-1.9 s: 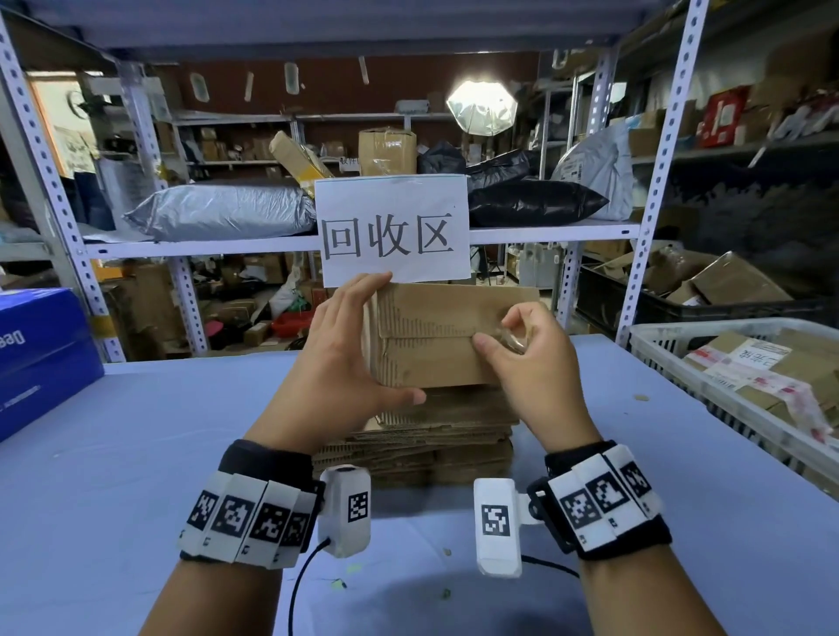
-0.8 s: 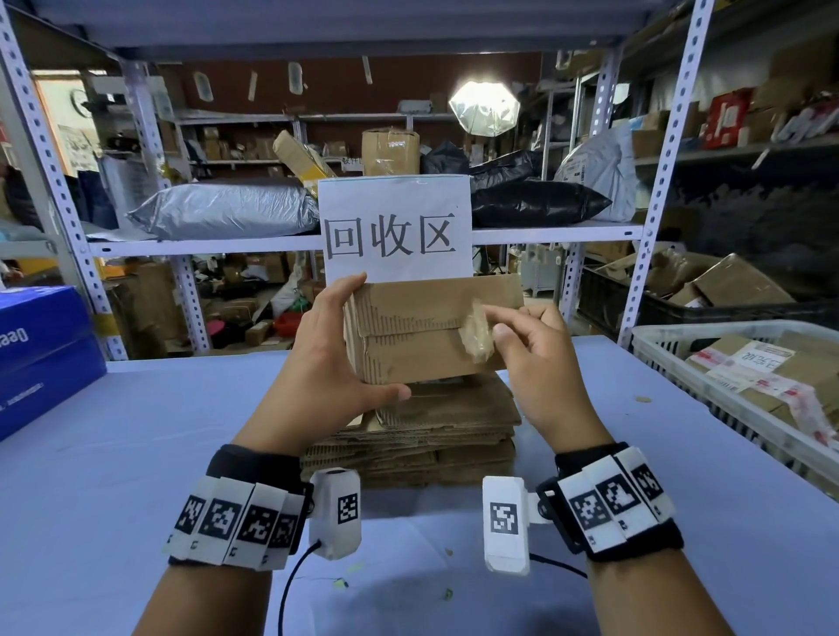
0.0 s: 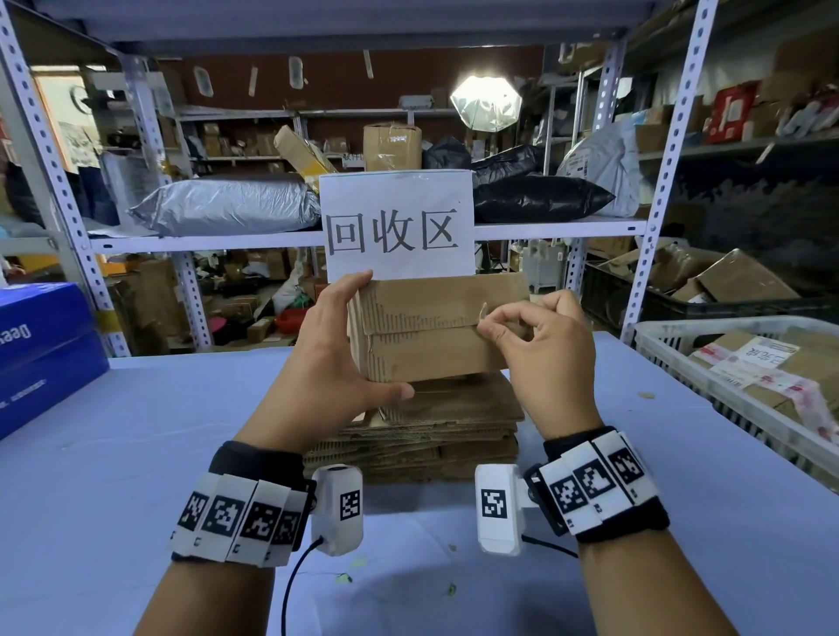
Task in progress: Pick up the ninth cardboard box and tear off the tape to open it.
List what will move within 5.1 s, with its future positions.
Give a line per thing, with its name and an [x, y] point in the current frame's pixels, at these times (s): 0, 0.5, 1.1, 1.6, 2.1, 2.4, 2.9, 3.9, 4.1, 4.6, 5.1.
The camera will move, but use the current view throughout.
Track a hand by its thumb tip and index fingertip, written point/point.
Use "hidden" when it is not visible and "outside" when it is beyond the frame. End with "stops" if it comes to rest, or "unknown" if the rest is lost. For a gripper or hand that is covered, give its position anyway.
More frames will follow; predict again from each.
small brown cardboard box: [437, 328] [440, 328] [433, 323] [432, 324] [440, 325] [420, 326] [406, 330] stops
strip of clear packing tape: [488, 319] [499, 321] [513, 318] [510, 315] [538, 309] [514, 319] [506, 304] [503, 320] [501, 330] stops
left hand: [409, 395]/[367, 274] [415, 398]/[375, 277] [400, 387]/[363, 273] [404, 387]/[365, 272] [394, 386]/[367, 273] [387, 377]/[389, 273] [427, 389]/[430, 285] [426, 378]/[433, 281] [429, 379]/[435, 282] [423, 381]/[430, 282] [420, 378]/[426, 280]
right hand: [483, 320]/[486, 320] [481, 324]/[502, 327] [521, 310]/[525, 312] [502, 315]/[508, 317] [543, 284]/[521, 309] [520, 307]/[505, 315] [517, 302]/[498, 287] [519, 300]/[495, 319] [503, 310]/[488, 317] [517, 302]/[483, 316] [508, 322]/[505, 312]

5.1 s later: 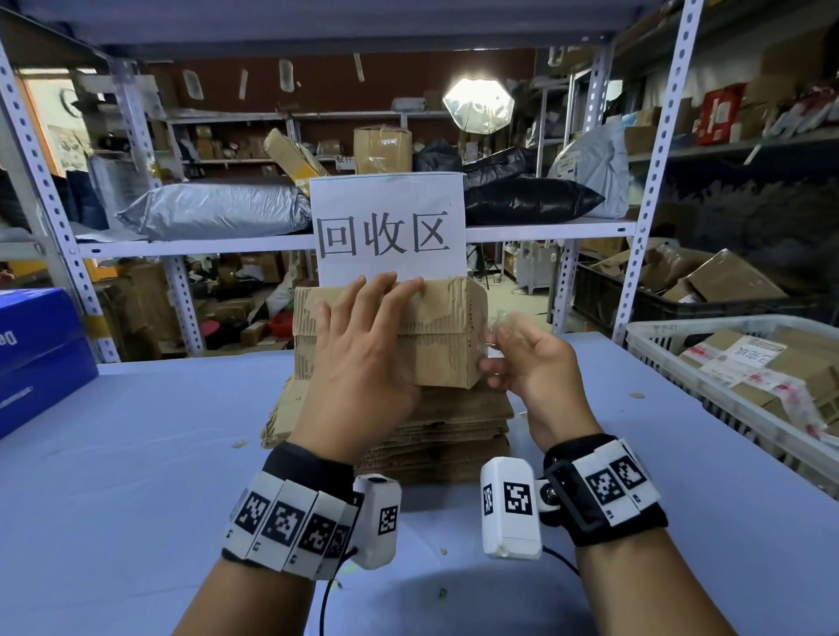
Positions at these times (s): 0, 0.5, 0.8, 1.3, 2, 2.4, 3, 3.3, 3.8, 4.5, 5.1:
small brown cardboard box: [389, 333] [388, 332] [389, 330] [402, 331] [387, 318] [397, 313] [401, 293] [400, 299] [387, 317] [376, 301] [427, 285]
strip of clear packing tape: [493, 330] [495, 336] [501, 352] [559, 396] [545, 409] [545, 409] [545, 409] [545, 409] [545, 409] hidden hidden
left hand: [409, 382]/[414, 284] [407, 381]/[410, 282] [413, 381]/[416, 284] [430, 372]/[436, 286] [430, 366]/[415, 275] [414, 334]/[365, 253] [348, 315]/[293, 251] [327, 280]/[306, 272] [307, 290]/[299, 280] [347, 323]/[277, 283] [341, 349]/[339, 266]
right hand: [497, 325]/[494, 315] [508, 326]/[489, 328] [505, 346]/[511, 333] [568, 405]/[583, 408] [440, 291]/[455, 247] [456, 289]/[468, 254] [527, 257]/[493, 224] [504, 265]/[482, 227] [444, 358]/[469, 227] [437, 361]/[463, 231] [446, 304]/[510, 241]

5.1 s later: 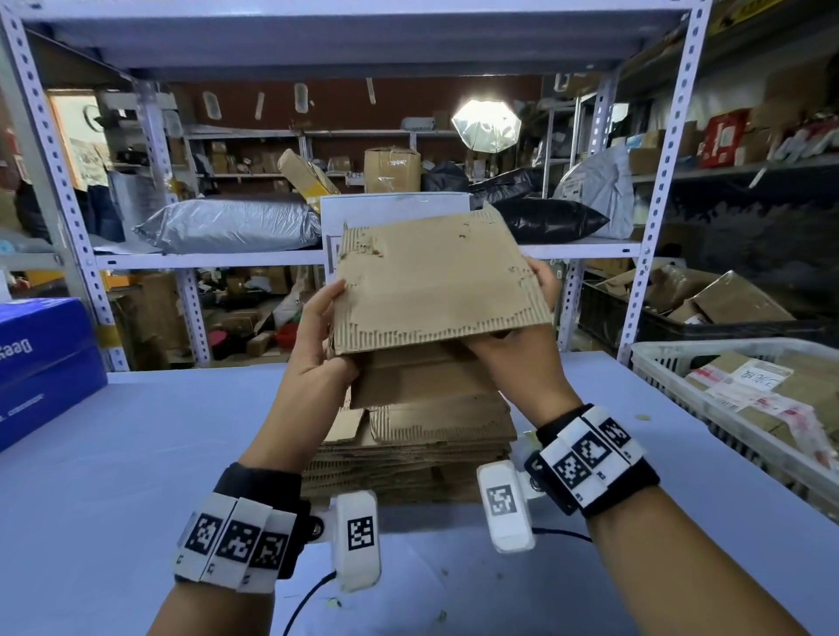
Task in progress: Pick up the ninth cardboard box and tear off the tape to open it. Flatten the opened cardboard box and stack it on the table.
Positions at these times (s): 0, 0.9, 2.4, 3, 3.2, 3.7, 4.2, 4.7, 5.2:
small brown cardboard box: [433, 304] [425, 334] [387, 396] [394, 353] [392, 376] [390, 383] [385, 359] [395, 351] [394, 350]
stack of flattened cardboard boxes: [406, 449] [406, 449] [388, 464] [392, 357] [389, 366] [389, 373] [389, 427] [395, 397] [395, 396]
left hand: [348, 365]/[348, 285] [344, 316]/[353, 284] [326, 383]/[321, 418] [307, 367]/[322, 346] [305, 391]/[326, 347] [312, 419]/[331, 381] [314, 365]/[324, 391] [339, 362]/[335, 378] [329, 366]/[322, 394]
right hand: [451, 323]/[515, 263] [512, 306]/[474, 306] [461, 413]/[477, 425] [471, 360]/[460, 362] [463, 388]/[453, 358] [468, 423]/[458, 365] [462, 352]/[459, 371] [452, 356]/[454, 368] [458, 354]/[467, 360]

